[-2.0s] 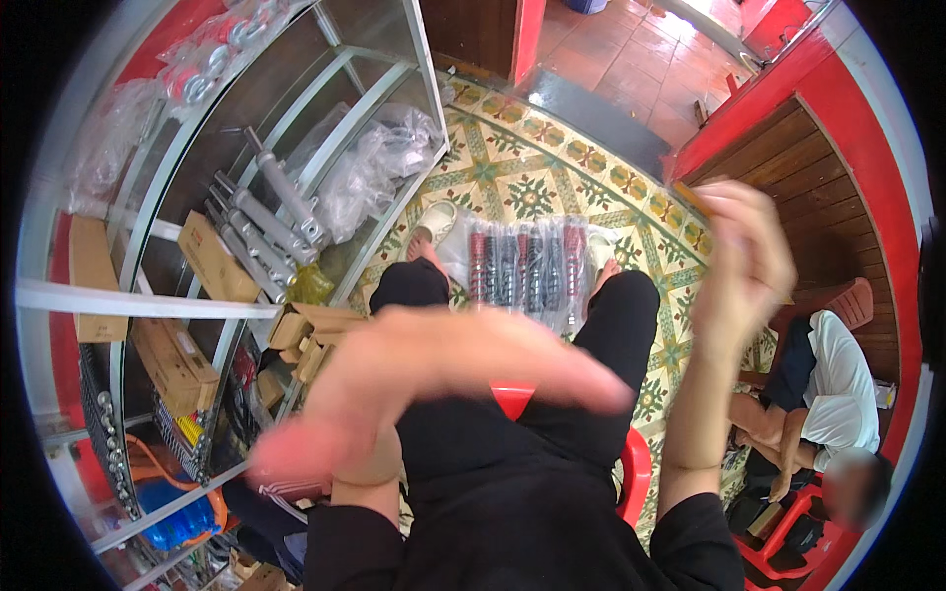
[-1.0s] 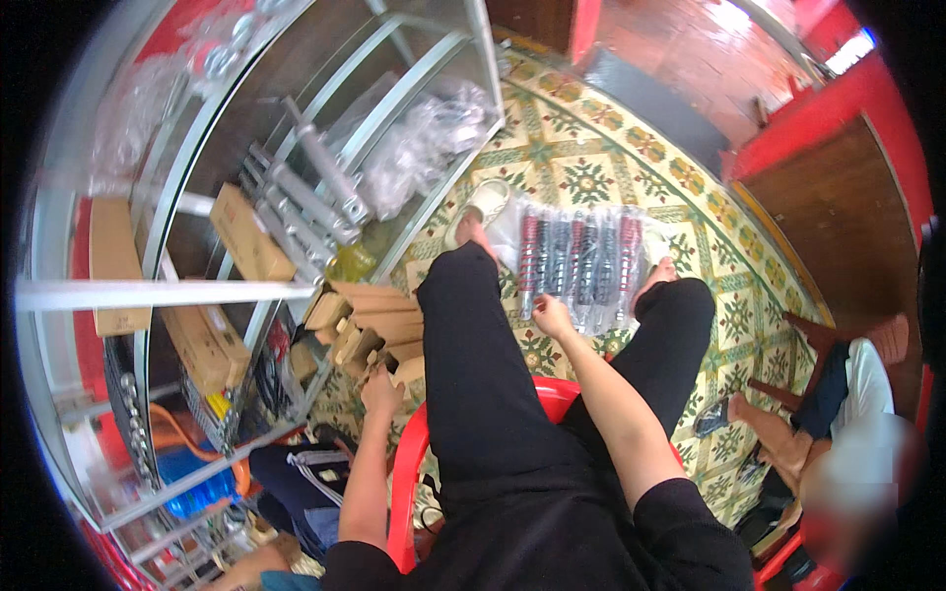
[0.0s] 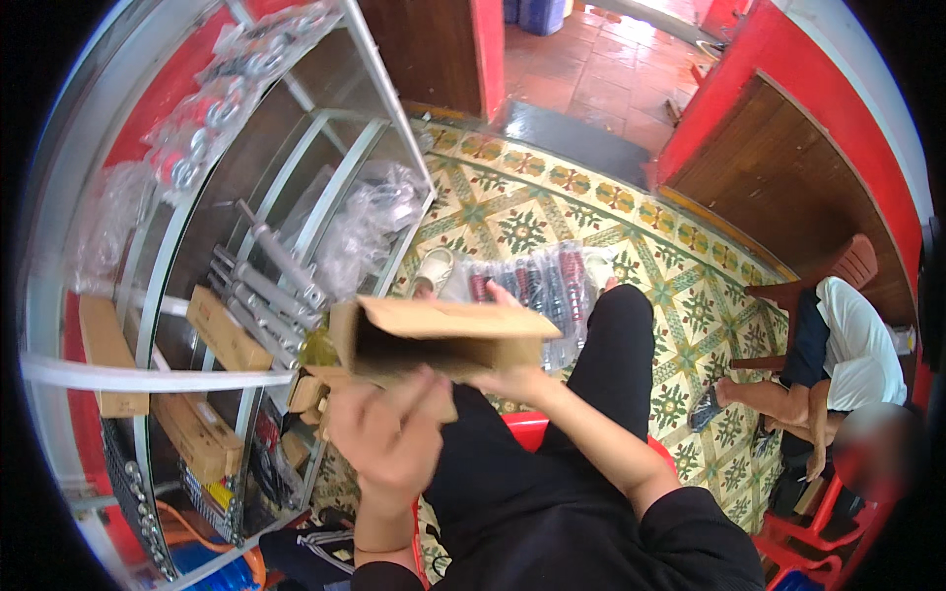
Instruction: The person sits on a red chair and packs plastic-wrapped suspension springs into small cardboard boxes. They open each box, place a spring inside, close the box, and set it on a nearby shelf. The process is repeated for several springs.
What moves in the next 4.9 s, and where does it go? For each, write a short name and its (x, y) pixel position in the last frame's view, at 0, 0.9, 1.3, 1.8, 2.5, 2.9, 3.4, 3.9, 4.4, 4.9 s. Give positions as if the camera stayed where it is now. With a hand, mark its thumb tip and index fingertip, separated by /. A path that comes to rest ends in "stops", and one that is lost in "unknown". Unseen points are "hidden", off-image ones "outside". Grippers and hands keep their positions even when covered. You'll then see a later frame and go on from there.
brown cardboard box: (440, 343) (516, 246) (511, 220) (449, 225) (456, 229) (457, 214) (441, 225) (409, 234) (392, 279) (395, 300)
plastic-wrapped black suspension spring: (538, 288) (538, 288) (538, 288) (538, 288) (526, 291) (528, 270) (545, 237) (544, 425) (535, 494) (504, 497)
left hand: (426, 395)/(439, 388) (489, 229)/(456, 191) (515, 250)/(494, 226) (457, 232)/(445, 228) (462, 232)/(441, 231) (461, 220)/(449, 216) (437, 227)/(419, 231) (393, 243)/(375, 236) (379, 301)/(349, 278) (398, 332)/(358, 295)
right hand: (460, 364)/(495, 289) (544, 288)/(555, 248) (544, 260)/(550, 240) (533, 377)/(551, 372) (518, 368)/(528, 368) (519, 342)/(519, 347) (553, 304)/(556, 307) (632, 445)/(619, 422) (574, 458)/(552, 416) (529, 458)/(518, 423)

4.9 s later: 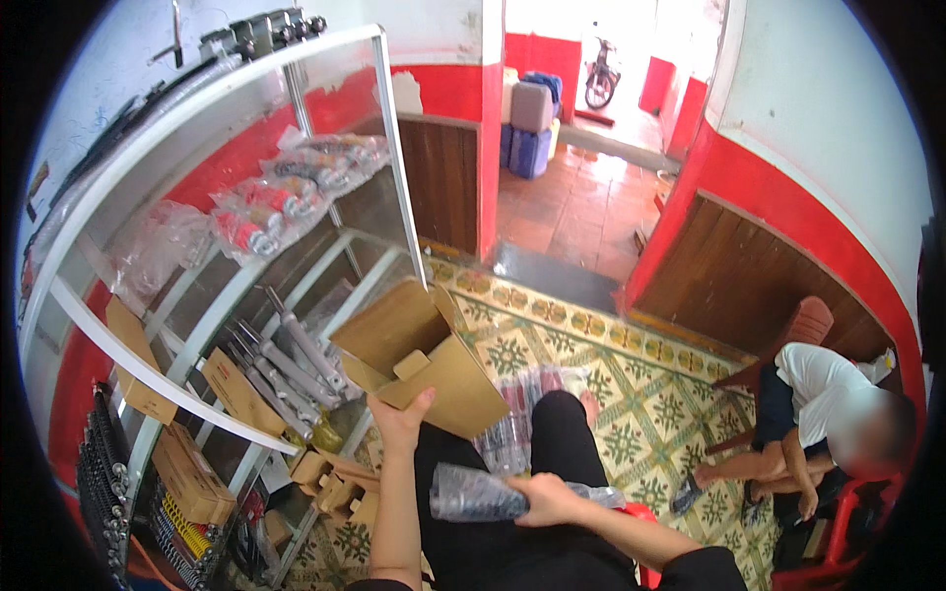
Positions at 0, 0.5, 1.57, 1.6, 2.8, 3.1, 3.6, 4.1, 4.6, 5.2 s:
brown cardboard box: (426, 369) (401, 376) (402, 372) (403, 373) (405, 373) (420, 372) (430, 367) (448, 377) (456, 388) (450, 403)
plastic-wrapped black suspension spring: (510, 498) (607, 471) (632, 434) (632, 432) (629, 431) (620, 439) (618, 438) (688, 369) (681, 310) (603, 352)
left hand: (428, 390)/(396, 365) (407, 410)/(355, 373) (402, 400)/(362, 368) (402, 400)/(362, 368) (411, 404)/(365, 365) (424, 403)/(386, 372) (439, 405)/(398, 365) (465, 395)/(429, 361) (484, 397)/(462, 363) (485, 416)/(454, 374)
right hand: (519, 516)/(507, 488) (583, 507)/(585, 482) (639, 426)/(652, 387) (642, 424)/(652, 387) (649, 390)/(660, 374) (651, 414)/(640, 397) (658, 384)/(660, 393) (832, 290)/(823, 307) (832, 238)/(819, 254) (715, 274)/(694, 300)

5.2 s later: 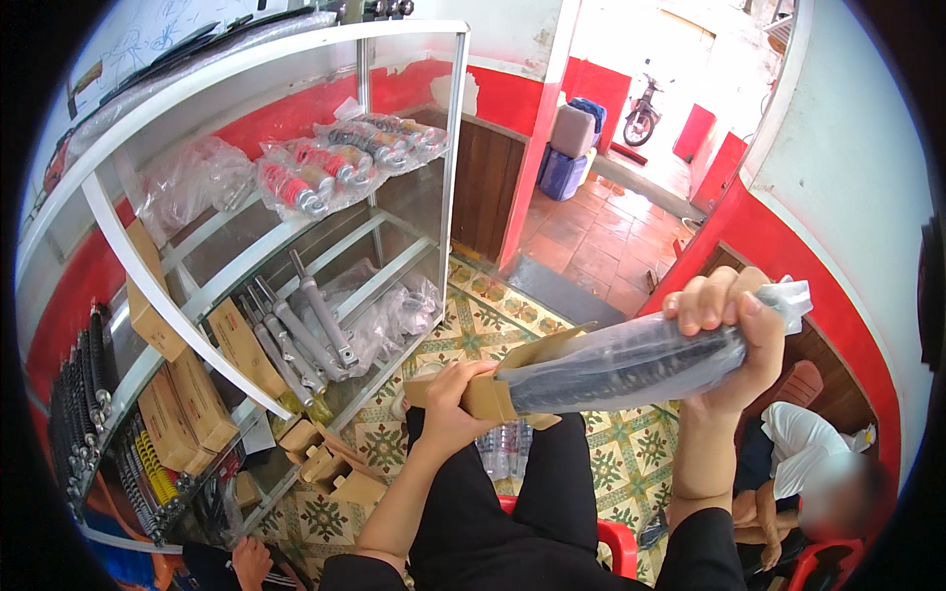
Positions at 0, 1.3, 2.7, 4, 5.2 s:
brown cardboard box: (480, 392) (445, 353) (437, 338) (371, 455) (393, 446)
plastic-wrapped black suspension spring: (636, 363) (422, 353) (435, 355) hidden hidden
left hand: (510, 410)/(493, 364) (473, 393)/(425, 349) (455, 395)/(418, 348) (427, 371)/(412, 364) (421, 374)/(410, 368)
right hand: (753, 302)/(733, 320) (402, 348)/(414, 327) (431, 377)/(446, 349) (503, 469)/(519, 474) (503, 482)/(516, 484)

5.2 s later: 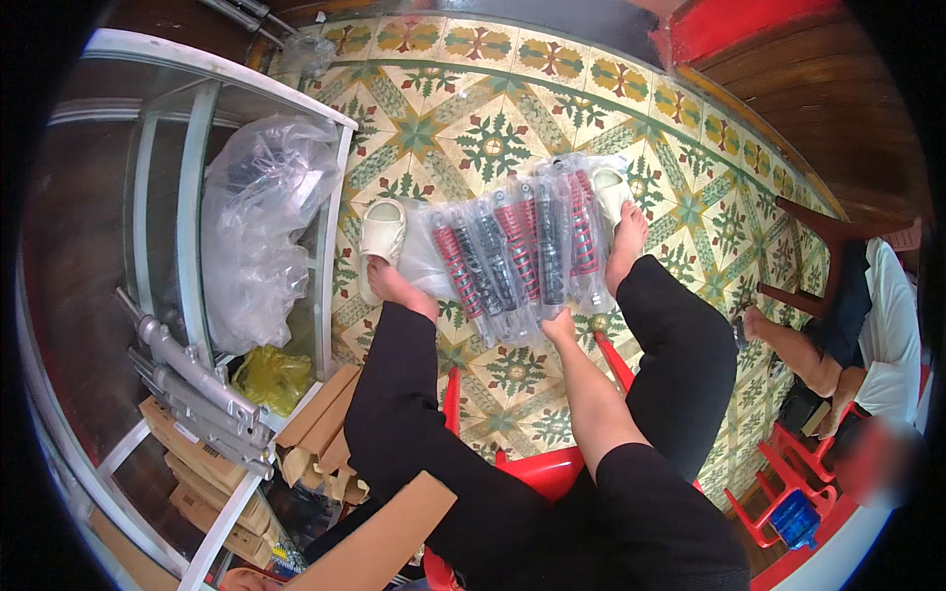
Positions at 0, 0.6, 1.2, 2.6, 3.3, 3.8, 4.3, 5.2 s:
brown cardboard box: (377, 539) (278, 568) (273, 583) outside outside (307, 569) (314, 576) outside
plastic-wrapped black suspension spring: hidden outside (191, 577) outside outside (264, 577) outside outside
plastic-wrapped black suspension spring: (548, 248) (540, 249) (493, 285) (522, 474) (548, 505) (634, 550) (744, 549) (723, 586)
left hand: (339, 353)/(325, 325) outside/(268, 567) outside/(237, 571) outside outside/(329, 585) outside/(306, 554) outside/(287, 563) outside/(313, 583)
right hand: (545, 320)/(561, 310) (518, 290)/(516, 288) (526, 407)/(524, 383) (646, 492)/(628, 477) (539, 538)/(501, 531) outside outside/(758, 588) outside

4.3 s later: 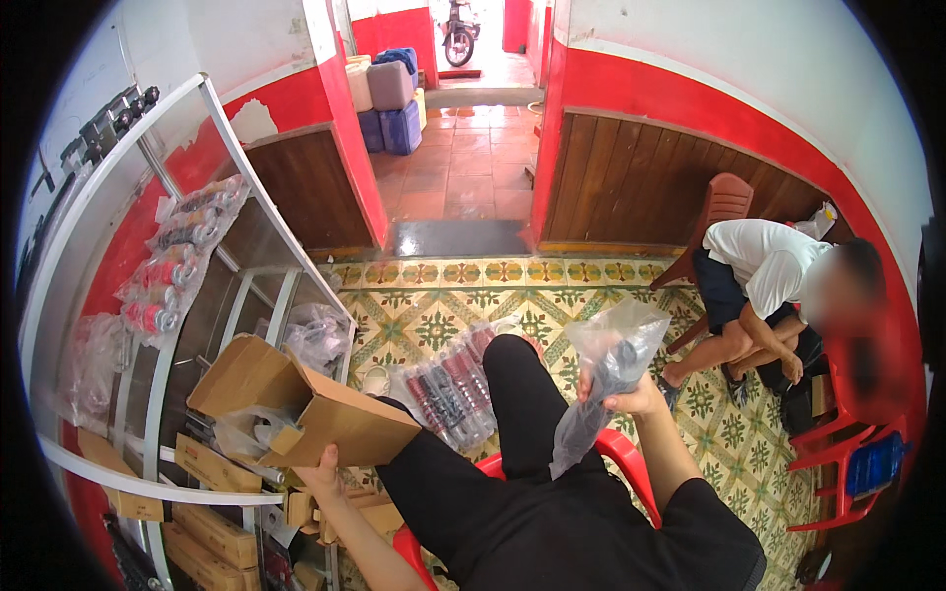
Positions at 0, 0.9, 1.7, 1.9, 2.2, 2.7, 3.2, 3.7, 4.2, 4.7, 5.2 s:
brown cardboard box: (310, 421) (314, 421) (313, 421) (336, 405) (334, 405) (284, 425) (289, 417) (312, 412) (344, 404) (343, 406) (364, 405)
plastic-wrapped black suspension spring: (257, 431) (269, 439) (281, 437) (311, 421) (312, 409) (232, 431) (244, 424) (283, 418) (322, 388) (334, 385) (359, 394)
plastic-wrapped black suspension spring: (603, 381) (585, 392) (574, 398) (565, 412) (559, 407) (550, 412) (548, 425) (549, 422) (573, 383) (484, 222) (310, 311)
left hand: (329, 446)/(294, 425) (337, 452)/(305, 434) (347, 452)/(320, 435) (361, 446)/(325, 427) (359, 443)/(321, 416) (297, 450)/(275, 427) (310, 446)/(285, 427) (338, 444)/(310, 419) (362, 445)/(315, 406) (368, 442)/(324, 413) (385, 442)/(343, 410)
right hand: (603, 407)/(589, 353) (605, 356)/(594, 322) (573, 355)/(568, 350) (573, 349)/(574, 357) (560, 347)/(559, 349) (547, 349)/(551, 355) (558, 407)/(563, 374) (542, 386)/(544, 381) (719, 219)/(715, 246) unknown

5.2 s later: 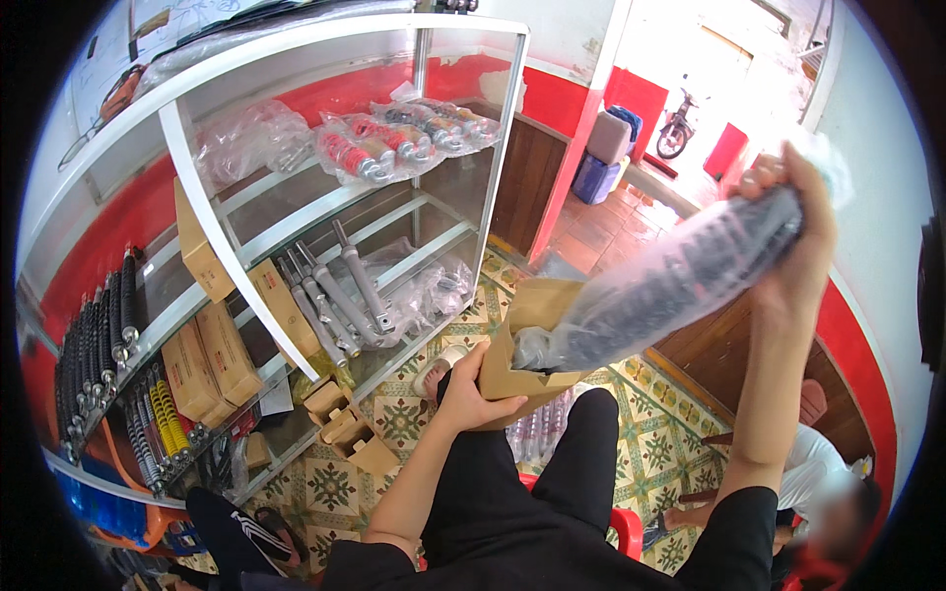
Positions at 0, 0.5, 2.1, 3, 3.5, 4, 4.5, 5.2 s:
plastic-wrapped black suspension spring: (532, 349) (505, 339) (505, 345) hidden hidden hidden hidden hidden
plastic-wrapped black suspension spring: (683, 273) (586, 294) (540, 339) hidden hidden hidden hidden hidden
left hand: (522, 396)/(506, 351) (512, 388)/(490, 339) (485, 374)/(464, 327) (499, 358)/(451, 304) (533, 372)/(461, 303) (530, 376)/(490, 308) (519, 367)/(509, 333) (547, 362)/(511, 331)
right hand: (794, 152)/(779, 166) (582, 233)/(579, 232) (563, 325)/(544, 297) (567, 357)/(556, 333) (565, 353)/(557, 326) (569, 353)/(557, 334) (557, 368)/(559, 341) (559, 363)/(587, 324)

